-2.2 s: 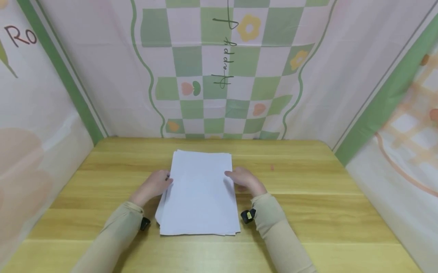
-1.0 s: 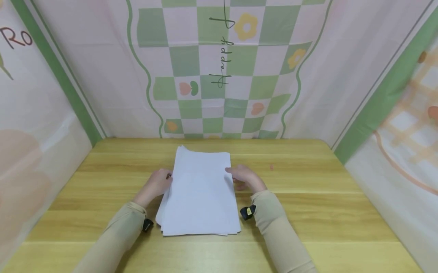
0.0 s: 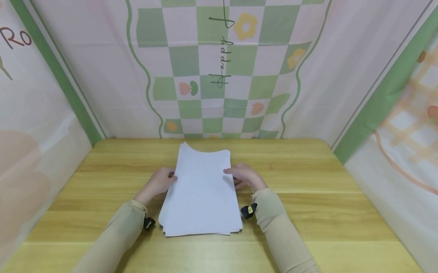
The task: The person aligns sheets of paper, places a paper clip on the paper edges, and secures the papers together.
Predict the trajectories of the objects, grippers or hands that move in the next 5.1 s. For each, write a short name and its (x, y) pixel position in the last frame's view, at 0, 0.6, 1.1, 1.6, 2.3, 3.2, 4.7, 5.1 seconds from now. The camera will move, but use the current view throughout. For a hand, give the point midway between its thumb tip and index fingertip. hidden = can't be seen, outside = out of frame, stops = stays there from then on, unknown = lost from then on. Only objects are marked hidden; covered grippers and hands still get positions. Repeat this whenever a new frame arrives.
stack of white paper sheets: (202, 190) (202, 190) (201, 189) (199, 182) (199, 175) (199, 168) (198, 159) (197, 153)
left hand: (186, 177) (188, 174) (186, 173) (181, 167) (179, 163) (178, 158) (176, 152) (174, 149)
right hand: (237, 171) (237, 176) (235, 174) (235, 169) (236, 163) (237, 155) (237, 146) (236, 142)

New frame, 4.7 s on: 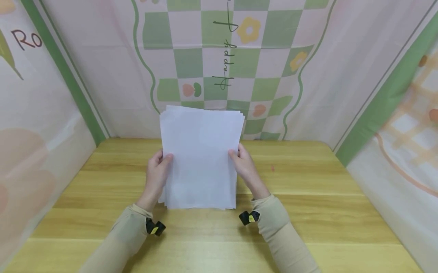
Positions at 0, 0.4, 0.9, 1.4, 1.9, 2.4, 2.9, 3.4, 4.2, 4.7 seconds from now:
stack of white paper sheets: (201, 159) (200, 154) stops
right hand: (239, 147) (239, 143) (239, 138) (239, 138) (238, 140) (238, 140) (238, 140) (237, 140) (237, 141) (233, 142)

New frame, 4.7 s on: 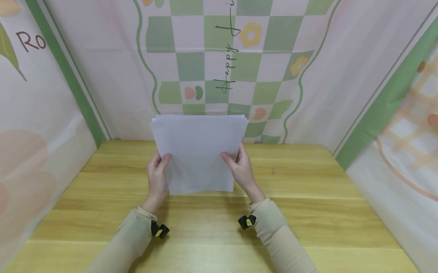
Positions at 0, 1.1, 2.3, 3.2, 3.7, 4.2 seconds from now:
left hand: (177, 149) (177, 147) (180, 153) (182, 152) (183, 154) (184, 161)
right hand: (235, 145) (237, 143) (233, 149) (234, 148) (232, 152) (232, 164)

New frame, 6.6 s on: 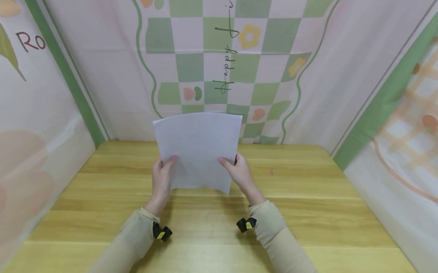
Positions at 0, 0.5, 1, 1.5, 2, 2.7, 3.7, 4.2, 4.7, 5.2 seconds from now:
left hand: (183, 154) (180, 150) (179, 149) (177, 147) (176, 146) (174, 142) (172, 138) (172, 137) (172, 135) (171, 132)
right hand: (230, 154) (230, 152) (231, 148) (232, 144) (232, 144) (234, 139) (235, 136) (236, 134) stops

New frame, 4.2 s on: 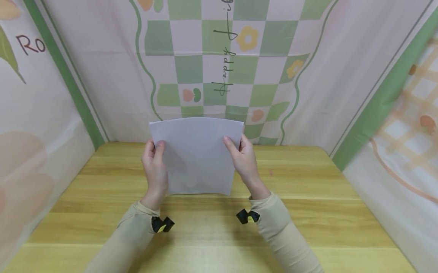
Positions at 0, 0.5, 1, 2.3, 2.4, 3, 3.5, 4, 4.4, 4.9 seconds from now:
stack of white paper sheets: (198, 157) (198, 160) (198, 160) (199, 163) stops
left hand: (171, 139) (172, 137) (170, 134) (164, 131) (164, 130) (167, 128) stops
right hand: (235, 135) (234, 135) (234, 132) (239, 127) stops

